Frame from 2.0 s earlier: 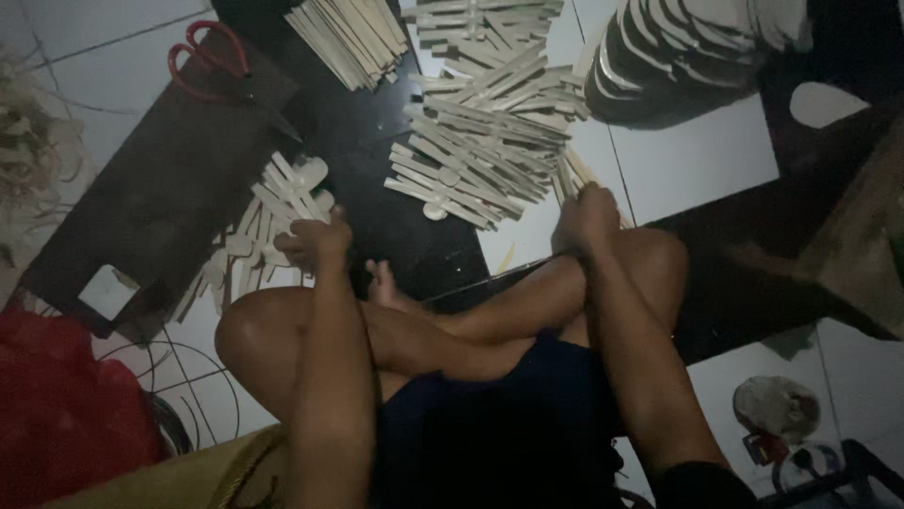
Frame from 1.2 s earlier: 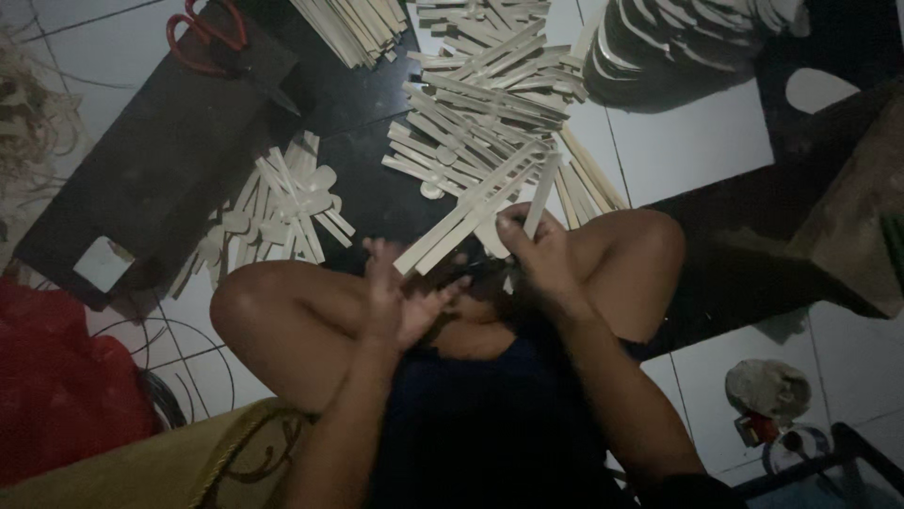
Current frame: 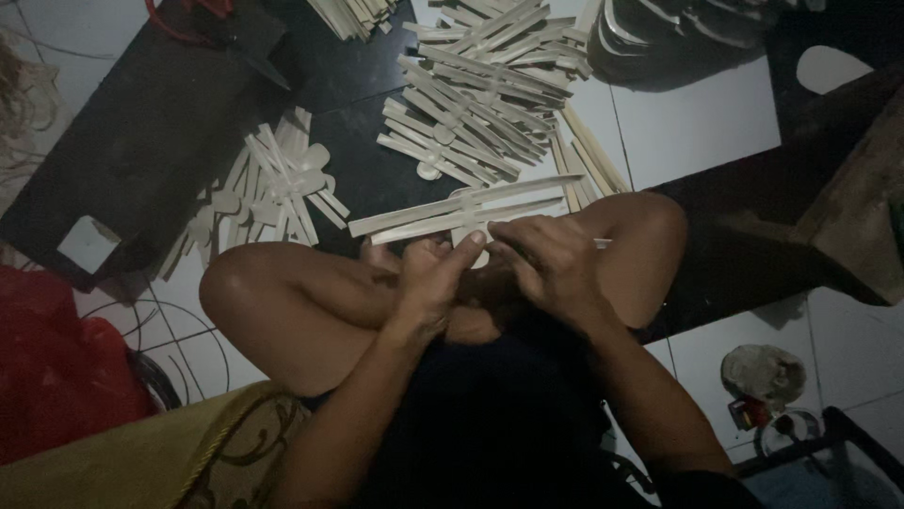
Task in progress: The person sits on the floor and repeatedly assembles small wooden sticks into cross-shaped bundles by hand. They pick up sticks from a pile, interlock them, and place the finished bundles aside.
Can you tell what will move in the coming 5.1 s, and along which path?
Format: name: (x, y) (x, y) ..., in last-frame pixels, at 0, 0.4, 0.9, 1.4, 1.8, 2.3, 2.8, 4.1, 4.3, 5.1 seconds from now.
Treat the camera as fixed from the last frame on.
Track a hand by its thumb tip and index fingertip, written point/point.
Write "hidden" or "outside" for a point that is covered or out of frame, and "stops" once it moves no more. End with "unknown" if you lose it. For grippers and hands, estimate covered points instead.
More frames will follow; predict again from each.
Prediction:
pale wooden cross-shaped stick assembly: (470, 213) (474, 219) (486, 213) (485, 227) (487, 233) (463, 235) (471, 244) (503, 275) (509, 275) (415, 245)
left hand: (478, 235)/(479, 220) (475, 238)/(481, 226) (485, 238)/(489, 223) (491, 252)/(497, 228) (487, 248)/(488, 228) (437, 262)/(412, 240) (456, 270)/(443, 256) (564, 340)/(559, 322) (556, 317)/(552, 301) (393, 243)/(385, 231)
right hand: (500, 246)/(497, 226) (513, 241)/(514, 232) (515, 243)/(512, 239) (511, 249)/(508, 239) (513, 248)/(506, 233) (510, 252)/(509, 243) (510, 273)/(496, 260) (462, 299)/(461, 284) (489, 305)/(481, 285) (425, 256)/(419, 252)

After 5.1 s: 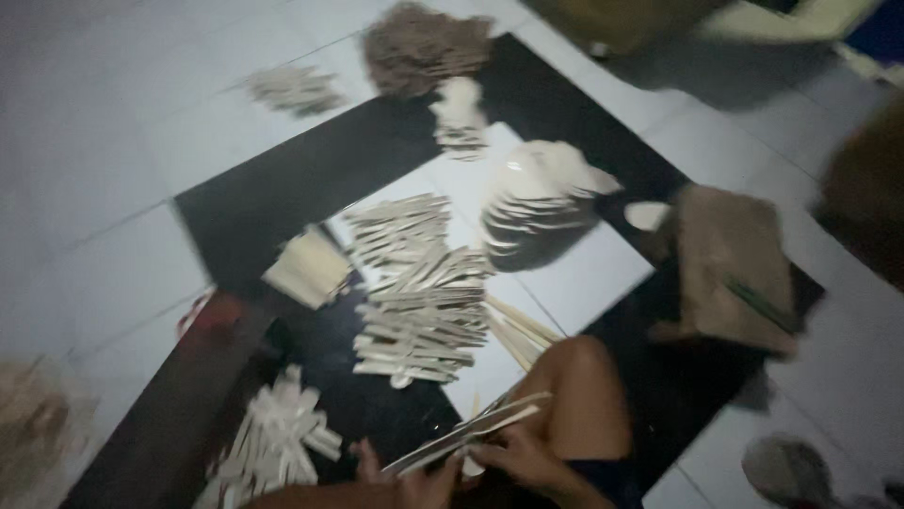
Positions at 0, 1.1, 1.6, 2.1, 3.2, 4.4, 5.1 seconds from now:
pale wooden cross-shaped stick assembly: (466, 437) (553, 415) (542, 385) (540, 374) (550, 396) (556, 396) (561, 398)
thin flat wooden stick: hidden hidden hidden (576, 415) (616, 431) (605, 428) (604, 423)
left hand: (449, 431)/(443, 418) (530, 431)/(531, 415) (532, 402)/(528, 398) (517, 394)/(519, 380) (536, 404)/(530, 390) (523, 399)/(521, 384) (543, 412)/(537, 407)
right hand: (473, 449)/(468, 444) (555, 429)/(558, 426) (557, 398)/(557, 391) (547, 398)/(550, 391) (552, 407)/(548, 402) (562, 415)/(552, 411) (568, 398)/(556, 389)

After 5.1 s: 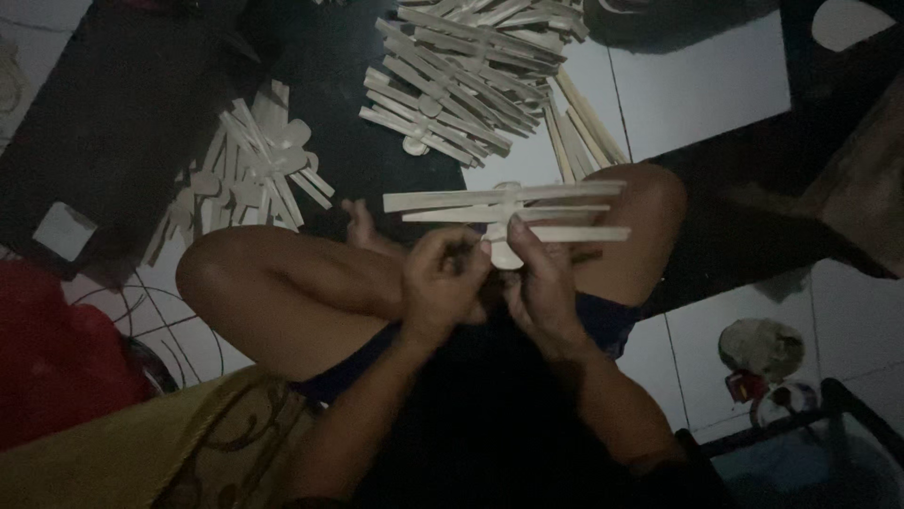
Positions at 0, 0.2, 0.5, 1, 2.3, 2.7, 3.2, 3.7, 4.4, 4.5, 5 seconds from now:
pale wooden cross-shaped stick assembly: (507, 215) (506, 213) (509, 224) (534, 228) (476, 214) (458, 212) (465, 48) (460, 41) stops
thin flat wooden stick: (555, 235) (566, 226) (563, 240) (540, 246) (479, 231) (467, 231) (459, 67) (449, 58) stops
pale wooden cross-shaped stick assembly: (263, 164) (263, 164) (263, 164) (263, 164) (263, 164) (263, 164) (263, 164) (274, 142) (328, 158) (368, 173) (437, 179)
pale wooden stick assembly with rounded tab: (290, 160) (290, 160) (290, 160) (290, 160) (290, 160) (290, 160) (290, 160) (290, 160) (323, 133) (312, 139) (299, 131)
thin flat wooden stick: hidden hidden hidden hidden hidden hidden hidden (555, 116) (574, 157) (545, 196) (532, 231)
left hand: (487, 245)/(479, 238) (488, 246)/(492, 240) (487, 251)/(489, 245) (442, 257)/(444, 240) (472, 228)/(474, 213) (453, 219)/(455, 200) (329, 103)/(298, 97) (325, 155)/(313, 146) (328, 185)/(313, 170) (360, 196)/(355, 176) (450, 214)/(454, 207)
right hand: (516, 224)/(500, 214) (505, 236)/(497, 212) (503, 246)/(492, 236) (525, 240)/(516, 226) (510, 234)/(505, 217) (519, 210)/(497, 217) (524, 112)/(540, 105) (552, 141)/(563, 133) (590, 160)/(579, 159) (533, 181)/(527, 164) (486, 231)/(483, 202)

